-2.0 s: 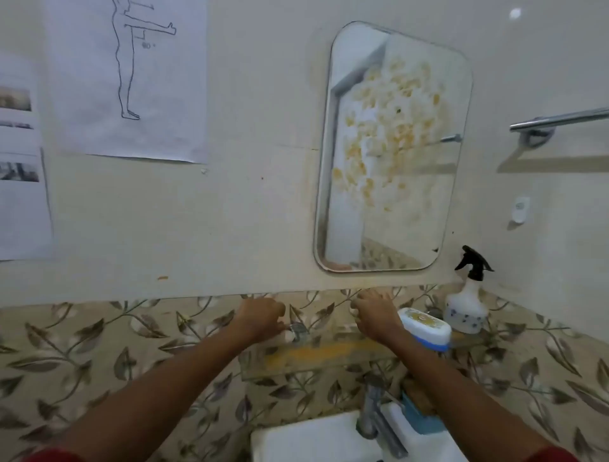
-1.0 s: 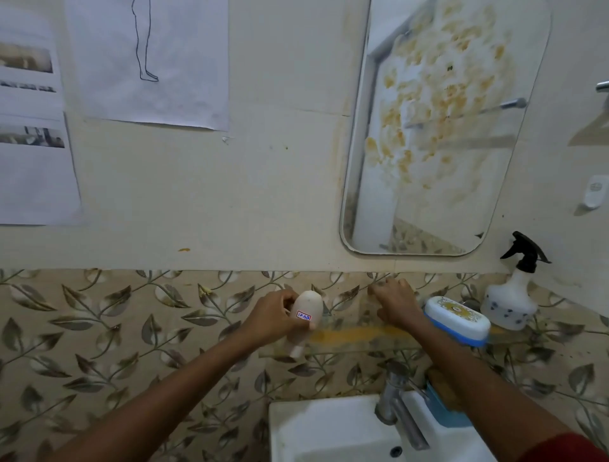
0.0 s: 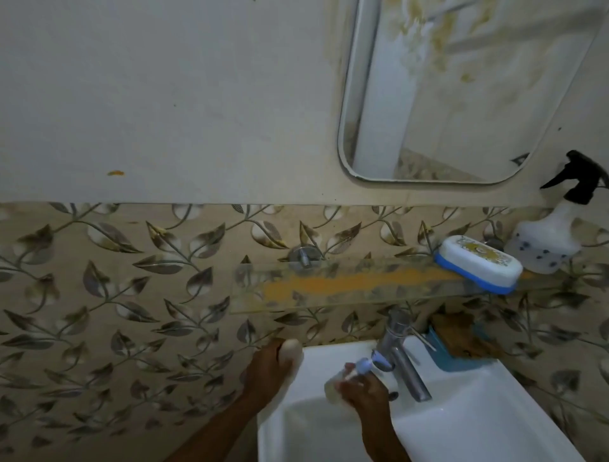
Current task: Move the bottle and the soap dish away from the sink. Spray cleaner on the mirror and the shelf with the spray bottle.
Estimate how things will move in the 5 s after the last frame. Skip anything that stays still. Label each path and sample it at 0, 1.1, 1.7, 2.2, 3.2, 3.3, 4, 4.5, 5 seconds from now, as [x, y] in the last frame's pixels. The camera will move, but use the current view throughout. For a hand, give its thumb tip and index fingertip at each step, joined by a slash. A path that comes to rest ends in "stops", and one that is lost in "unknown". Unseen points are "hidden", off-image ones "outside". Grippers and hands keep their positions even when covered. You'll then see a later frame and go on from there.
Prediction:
small clear bottle with blue pump: [346, 380] [326, 361] [326, 361] [326, 361] [326, 361] [326, 361] hidden hidden hidden
white and blue soap dish: [479, 264] [479, 264] [477, 262] [411, 385] [365, 396] [365, 396] hidden hidden hidden
white spray bottle with black trigger: [549, 231] [549, 231] [549, 231] [549, 231] [549, 231] [549, 231] [549, 231] [546, 235] [596, 221]
left hand: [291, 357]/[290, 343] [296, 343]/[289, 326] [301, 336]/[309, 323] [292, 334]/[302, 321] [337, 344]/[350, 340] [340, 313]/[362, 303] [353, 43]/[352, 9] [345, 66]/[343, 6] [347, 70]/[340, 12]
right hand: [339, 385]/[342, 368] [446, 336]/[439, 331] [470, 270]/[487, 238] [388, 397]/[423, 365] [412, 382]/[423, 352] [441, 369]/[452, 344] [582, 215]/[596, 211] [562, 191]/[571, 192] outside

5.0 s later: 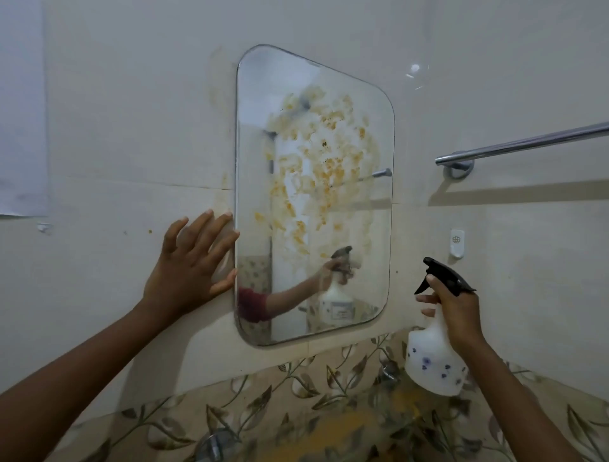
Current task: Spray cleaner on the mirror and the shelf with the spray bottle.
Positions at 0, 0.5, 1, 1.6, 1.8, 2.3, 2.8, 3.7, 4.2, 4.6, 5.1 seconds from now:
white spray bottle with black trigger: [438, 345] [396, 342] [392, 238] [431, 276] [430, 298] [466, 328] [466, 355] [475, 393] [461, 276] [417, 202] [451, 241]
right hand: [429, 277]/[429, 273] [376, 266]/[376, 246] [387, 160]/[383, 156] [419, 197]/[413, 194] [393, 213]/[385, 210] [445, 244]/[442, 240] [421, 263]/[415, 255] [430, 305]/[425, 296] [442, 199]/[438, 193] [383, 123]/[379, 117] [433, 167]/[428, 164]

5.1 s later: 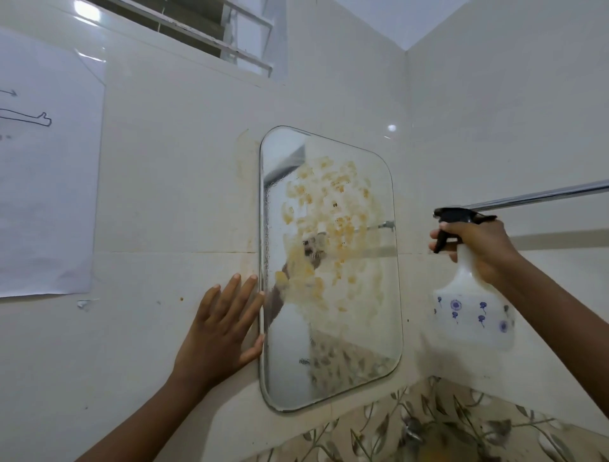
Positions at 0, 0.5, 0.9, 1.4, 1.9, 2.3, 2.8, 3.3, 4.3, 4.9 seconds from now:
white spray bottle with black trigger: [470, 295] outside outside outside outside outside outside outside outside outside
left hand: [260, 332]/[254, 291] [256, 333]/[250, 300] outside outside outside outside outside outside outside outside
right hand: [442, 227]/[437, 224] [426, 347]/[414, 333] outside outside outside outside outside outside/[494, 453] outside outside

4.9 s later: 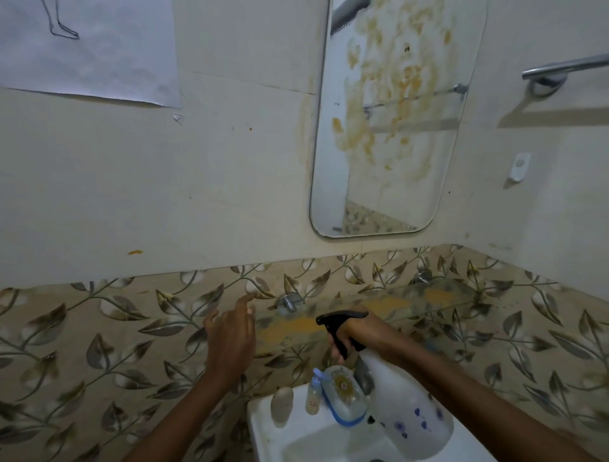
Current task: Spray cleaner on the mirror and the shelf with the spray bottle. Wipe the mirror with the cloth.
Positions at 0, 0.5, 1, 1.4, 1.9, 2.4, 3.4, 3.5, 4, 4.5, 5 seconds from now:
white spray bottle with black trigger: [400, 397] [475, 382] [450, 406] [412, 374] [403, 356] [409, 357] stops
brown cloth: [424, 346] [424, 346] [424, 346] [424, 346] [424, 346] [433, 343] [439, 337] [448, 338] [520, 268] hidden hidden
left hand: [245, 306]/[251, 296] [246, 307]/[252, 300] [250, 308]/[253, 299] [253, 310]/[254, 302] [254, 311]/[256, 302] [308, 325]/[317, 315] [366, 395]/[376, 408] [370, 397]/[383, 410] [410, 301]/[422, 292] [389, 277]/[385, 277] [377, 263]/[376, 271]
right hand: [347, 344]/[320, 336] [451, 333]/[433, 313] [435, 377]/[434, 366] [393, 342]/[396, 339] [385, 340]/[383, 330] [437, 366]/[430, 366] [449, 330]/[440, 328] [458, 330]/[450, 327] [445, 284]/[445, 285] [388, 273]/[386, 277] [386, 270]/[385, 274]

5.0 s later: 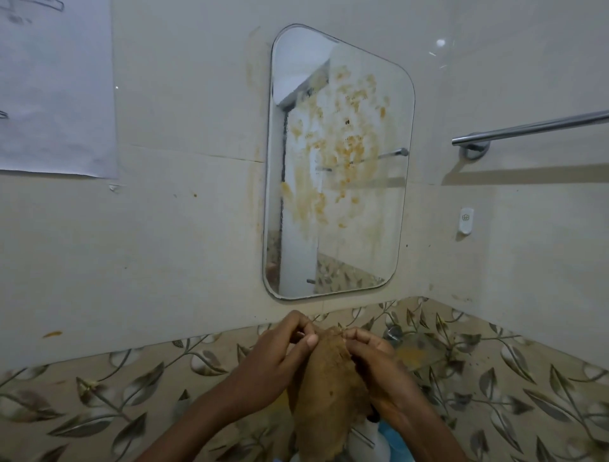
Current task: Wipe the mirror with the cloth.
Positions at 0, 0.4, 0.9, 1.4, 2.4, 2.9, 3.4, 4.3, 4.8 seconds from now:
brown cloth: [326, 395] [299, 357] [310, 251] [387, 245] [386, 221] [283, 210] [365, 211] [270, 185] [276, 217]
left hand: [319, 336]/[319, 345] [334, 316]/[334, 320] [260, 182]/[267, 160] [259, 179]/[266, 158] [257, 174]/[267, 160] [249, 169]/[265, 143] [253, 176]/[266, 147] [240, 161]/[255, 134] [265, 191]/[267, 149]
right hand: [336, 339]/[333, 345] [314, 348]/[302, 331] [306, 274]/[311, 258] [382, 252]/[403, 245] [382, 215]/[406, 212] [264, 240]/[266, 208] [370, 209]/[398, 203] [266, 200]/[269, 169] [279, 239]/[287, 213]

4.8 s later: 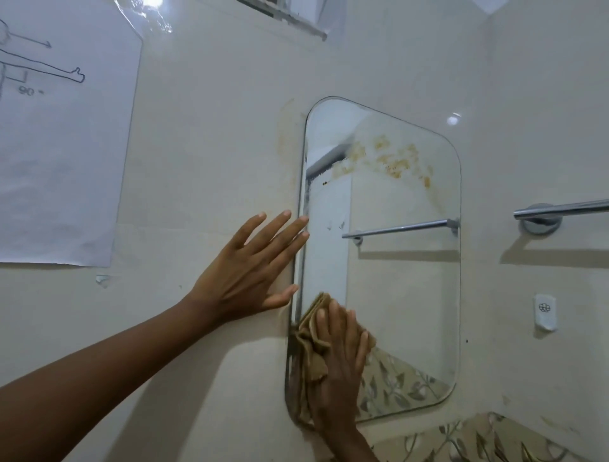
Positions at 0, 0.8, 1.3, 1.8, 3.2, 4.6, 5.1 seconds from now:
brown cloth: [325, 348] [344, 144] [446, 182] [379, 174] [439, 256] hidden hidden
left hand: [294, 278]/[298, 226] [298, 286]/[301, 233] [299, 286]/[301, 236] [297, 287]/[300, 235] [293, 276]/[293, 223] [282, 259]/[294, 224] [281, 263]/[292, 227]
right hand: [309, 343]/[320, 304] [333, 132]/[344, 98] [443, 166]/[461, 166] [369, 157]/[394, 138] [435, 251]/[449, 234] unknown

